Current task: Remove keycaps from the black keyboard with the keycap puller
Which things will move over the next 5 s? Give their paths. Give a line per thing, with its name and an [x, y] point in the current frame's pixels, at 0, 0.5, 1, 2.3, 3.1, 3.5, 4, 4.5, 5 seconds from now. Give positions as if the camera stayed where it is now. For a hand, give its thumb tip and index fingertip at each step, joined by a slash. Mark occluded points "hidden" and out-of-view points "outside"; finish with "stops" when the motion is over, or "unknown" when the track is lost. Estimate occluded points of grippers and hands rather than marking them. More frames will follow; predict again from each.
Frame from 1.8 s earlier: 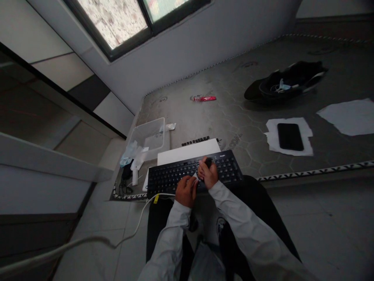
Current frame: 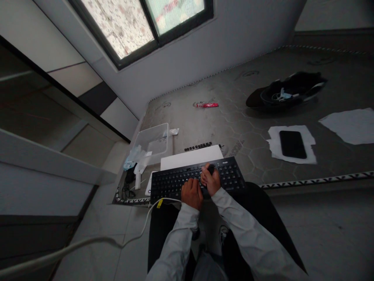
black keycap puller: [210, 170] [211, 169] [211, 169] [211, 168] [208, 171] [206, 171] [205, 170] [203, 169] [202, 167]
right hand: [203, 167]/[207, 172] [203, 166]/[207, 171] [204, 165]/[208, 171] [204, 165]/[207, 172] [201, 167]/[205, 171] [198, 169]/[203, 173] [197, 168]/[202, 172] [195, 166]/[201, 170] [194, 164]/[200, 168]

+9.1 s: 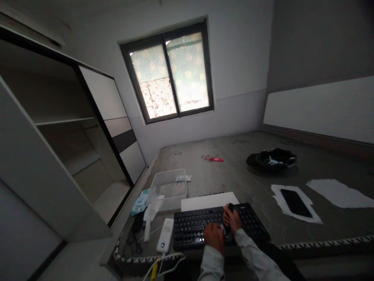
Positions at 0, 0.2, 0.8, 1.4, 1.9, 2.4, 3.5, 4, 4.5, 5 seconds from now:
left hand: [219, 230]/[220, 230] [218, 231]/[219, 230] [221, 232]/[218, 229] [224, 235]/[220, 228] [224, 233]/[222, 229] stops

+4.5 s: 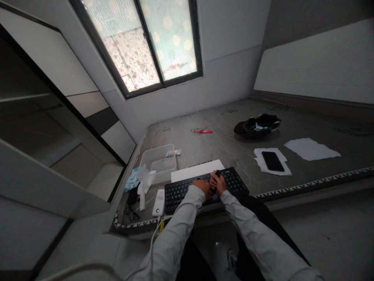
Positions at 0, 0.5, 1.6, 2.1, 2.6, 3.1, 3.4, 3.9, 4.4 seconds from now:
small white wipe: [209, 192] [208, 192] hidden hidden hidden hidden hidden hidden [200, 196]
left hand: [211, 196]/[208, 190] [211, 195]/[208, 191] [209, 192]/[207, 190] [210, 195]/[210, 189] [208, 196]/[208, 189] [208, 195]/[207, 189] [208, 196]/[207, 189] [207, 195]/[207, 191] [199, 194]/[201, 193]

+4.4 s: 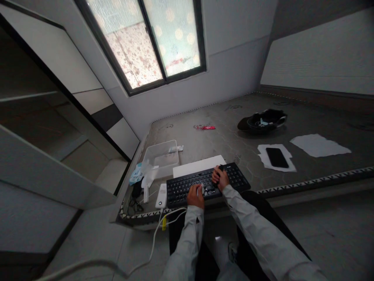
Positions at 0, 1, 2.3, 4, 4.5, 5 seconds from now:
small white wipe: [202, 190] [205, 213] stops
black keycap puller: [220, 171] [208, 178] [204, 173] [207, 174] [207, 170] [208, 174]
left hand: [200, 187]/[202, 187] [199, 203]/[202, 198] [201, 200]/[201, 195] stops
right hand: [214, 167]/[218, 172] [208, 169]/[213, 175] [198, 172]/[205, 177] [201, 172]/[205, 180] [202, 168]/[205, 174] unknown

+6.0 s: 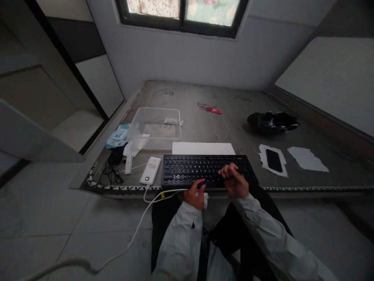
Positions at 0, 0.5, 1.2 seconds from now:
black keycap puller: [233, 173] [246, 179] [266, 184]
right hand: [233, 169]/[234, 177] [258, 169]/[246, 180] [271, 177]/[267, 187]

